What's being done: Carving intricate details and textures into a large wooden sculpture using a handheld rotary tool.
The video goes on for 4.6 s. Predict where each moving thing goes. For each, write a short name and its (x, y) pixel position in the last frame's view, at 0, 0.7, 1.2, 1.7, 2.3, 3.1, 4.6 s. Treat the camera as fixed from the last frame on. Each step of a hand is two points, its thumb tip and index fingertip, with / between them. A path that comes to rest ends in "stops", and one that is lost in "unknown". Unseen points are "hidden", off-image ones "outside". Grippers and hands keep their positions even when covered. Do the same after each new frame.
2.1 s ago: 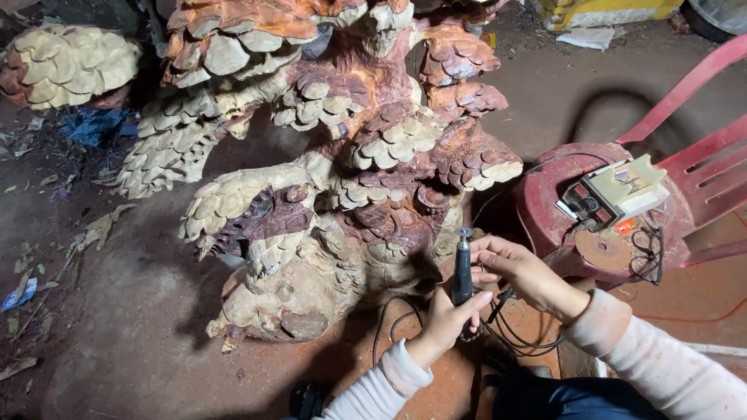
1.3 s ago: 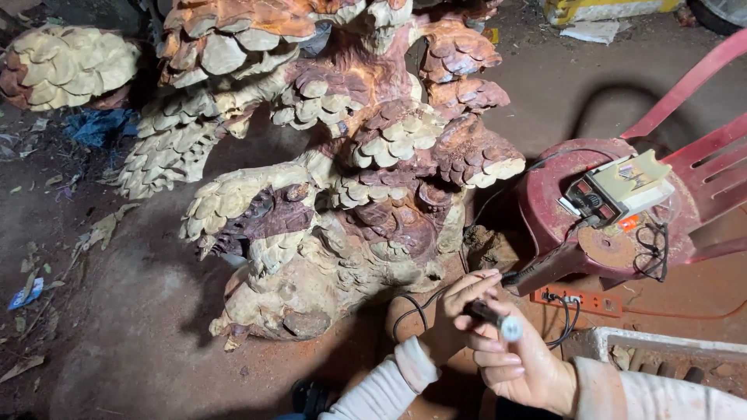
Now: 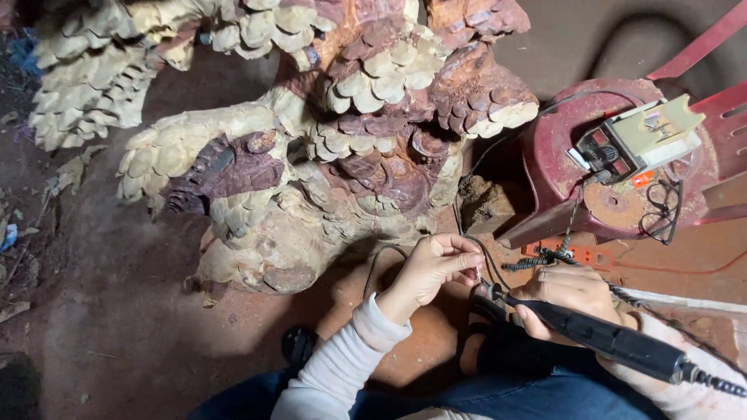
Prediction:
black handheld rotary tool: (595, 335) (574, 349) (574, 346) (577, 324) (578, 318) (582, 318) (596, 312)
small metal carving bit: (479, 274) (486, 279) (491, 282) (490, 285) (487, 283) stops
left hand: (475, 259)/(477, 256) (488, 264)/(485, 263) (491, 269)/(489, 269) (493, 269)/(489, 268) (489, 266)/(485, 268) (491, 268)/(487, 270) (491, 263)/(492, 262)
right hand: (518, 303)/(520, 301) (509, 308)/(512, 302) (509, 307)/(516, 304) (517, 291)/(520, 297) (506, 289)/(509, 301) (507, 291)/(512, 304) (520, 288)/(524, 300)

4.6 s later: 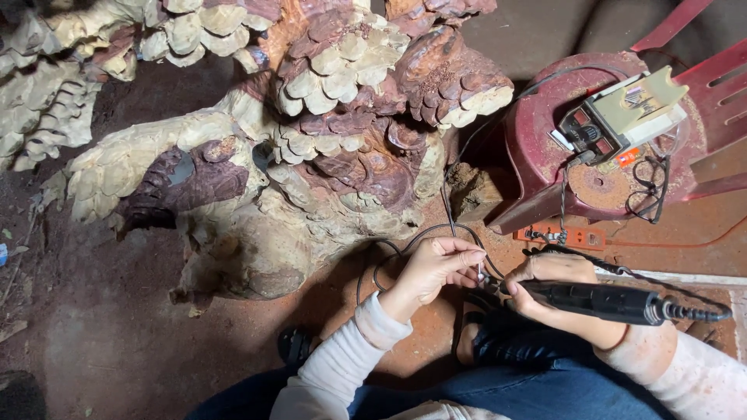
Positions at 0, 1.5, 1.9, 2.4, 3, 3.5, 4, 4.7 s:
black handheld rotary tool: (586, 300) (581, 315) (588, 311) (590, 295) (581, 317) (581, 316) (589, 298) (578, 306)

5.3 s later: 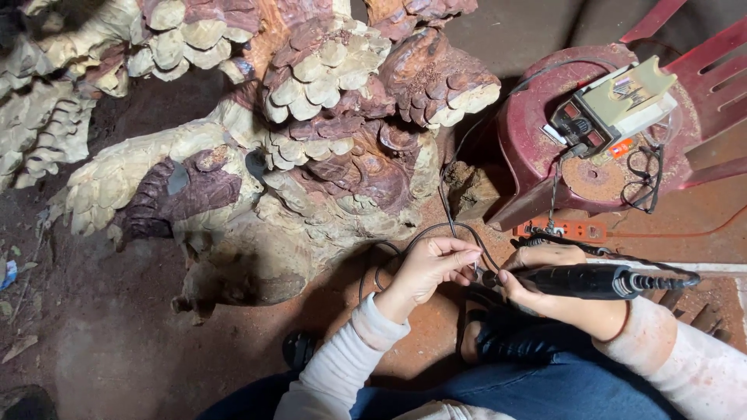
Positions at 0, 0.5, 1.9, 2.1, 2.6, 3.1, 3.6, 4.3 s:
black handheld rotary tool: (566, 281) (558, 278) (562, 312) (563, 303) (564, 298) (559, 299) (569, 300) (561, 309)
right hand: (499, 269)/(508, 282) (496, 271)/(505, 280) (495, 289)/(498, 289) (496, 281)/(502, 288) (496, 278)/(501, 288) (492, 279)/(498, 289) (498, 277)/(503, 289) (495, 285)/(500, 294)

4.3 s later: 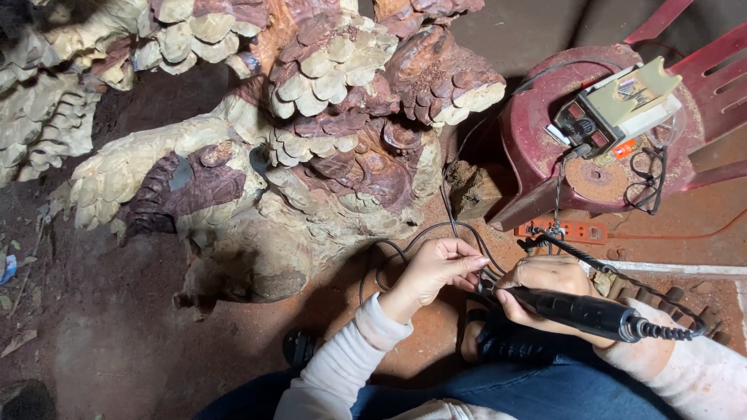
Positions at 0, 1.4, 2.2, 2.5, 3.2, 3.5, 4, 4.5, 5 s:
black handheld rotary tool: (570, 312) (575, 318) (579, 294) (573, 309) (575, 298) (583, 302) (571, 320) (572, 296) (576, 294)

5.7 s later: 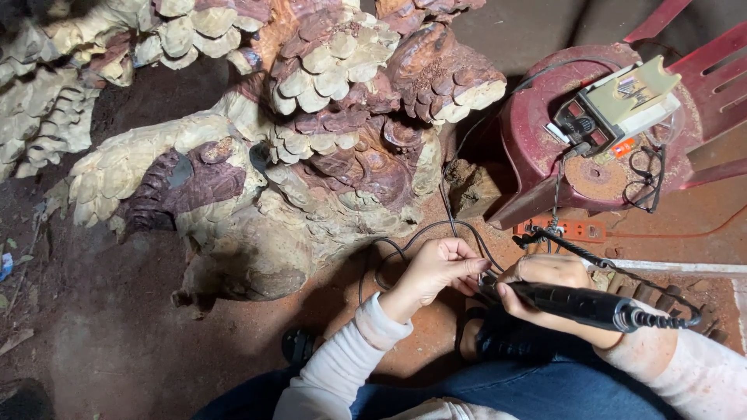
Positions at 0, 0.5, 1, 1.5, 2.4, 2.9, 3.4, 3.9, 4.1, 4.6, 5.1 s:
black handheld rotary tool: (566, 302) (578, 281) (567, 290) (560, 289) (574, 304) (566, 323) (570, 299) (578, 318) (572, 322) (571, 300) (568, 305)
right hand: (502, 282)/(512, 295) (509, 267)/(514, 279) (500, 276)/(508, 285) (500, 276)/(509, 285) (504, 280)/(511, 291) (498, 293)/(504, 298) (506, 273)/(515, 285) (504, 287)/(511, 296) (500, 294)/(506, 298) (504, 276)/(511, 285) (503, 279)/(510, 289)

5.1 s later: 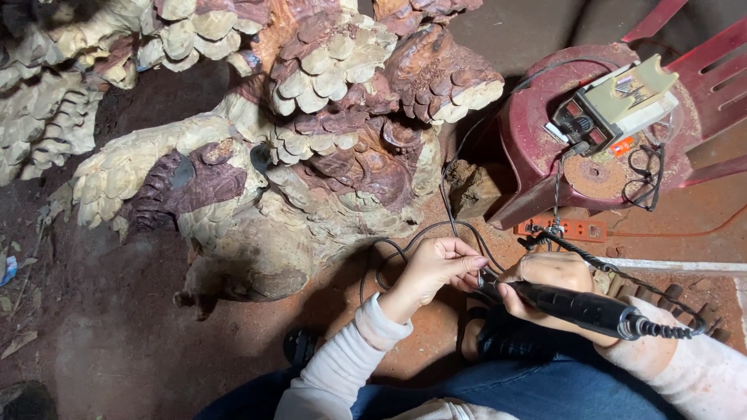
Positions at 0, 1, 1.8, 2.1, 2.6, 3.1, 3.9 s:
black handheld rotary tool: (568, 307) (573, 308) (576, 296) (585, 305) (575, 312) (574, 306) (510, 281)
left hand: (481, 259)/(477, 259) (481, 260)/(481, 257) (483, 260)/(483, 257) (481, 255)/(484, 252) (480, 257)/(483, 253) (481, 258)/(485, 256) (501, 298)/(515, 303)
right hand: (503, 280)/(511, 291) (500, 284)/(512, 296) (508, 272)/(515, 285) (513, 277)/(517, 290) (508, 286)/(515, 297) (501, 279)/(512, 294) (508, 249)/(486, 222)

